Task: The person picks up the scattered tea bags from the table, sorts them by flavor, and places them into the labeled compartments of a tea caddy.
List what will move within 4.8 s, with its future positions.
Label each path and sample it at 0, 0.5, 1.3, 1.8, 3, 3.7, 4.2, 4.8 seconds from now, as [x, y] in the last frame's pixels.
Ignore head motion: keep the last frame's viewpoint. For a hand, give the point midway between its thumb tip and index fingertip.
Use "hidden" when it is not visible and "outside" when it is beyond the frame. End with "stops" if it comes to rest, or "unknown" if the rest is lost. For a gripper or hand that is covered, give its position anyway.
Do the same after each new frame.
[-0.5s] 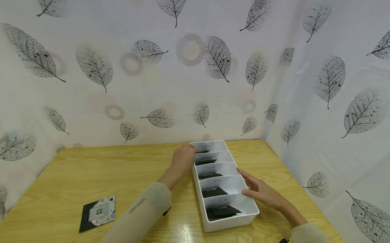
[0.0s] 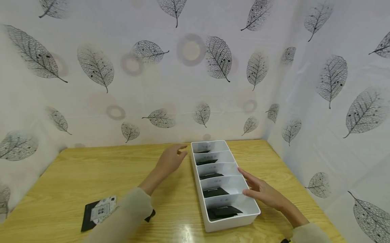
black and white tea bag packet: [99, 213] [99, 213] [99, 213] [99, 213] [110, 202] [122, 192] [126, 188] [129, 187]
left hand: [187, 149] [163, 153] [122, 173] [100, 191] [108, 203] [120, 192] [124, 186] [126, 187]

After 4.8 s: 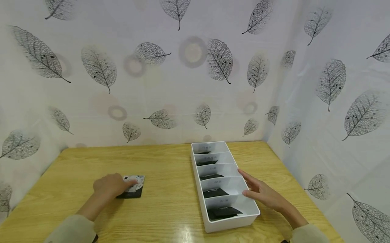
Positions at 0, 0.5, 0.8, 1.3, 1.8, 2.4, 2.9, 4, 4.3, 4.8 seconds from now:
black and white tea bag packet: [130, 186] [132, 186] [133, 187] [132, 187] [133, 183] [157, 169] [181, 166] [212, 172] [213, 167] [215, 162]
left hand: [127, 186] [130, 177] [132, 182] [129, 182] [130, 175] [154, 160] [172, 158] [204, 168] [206, 164] [209, 163]

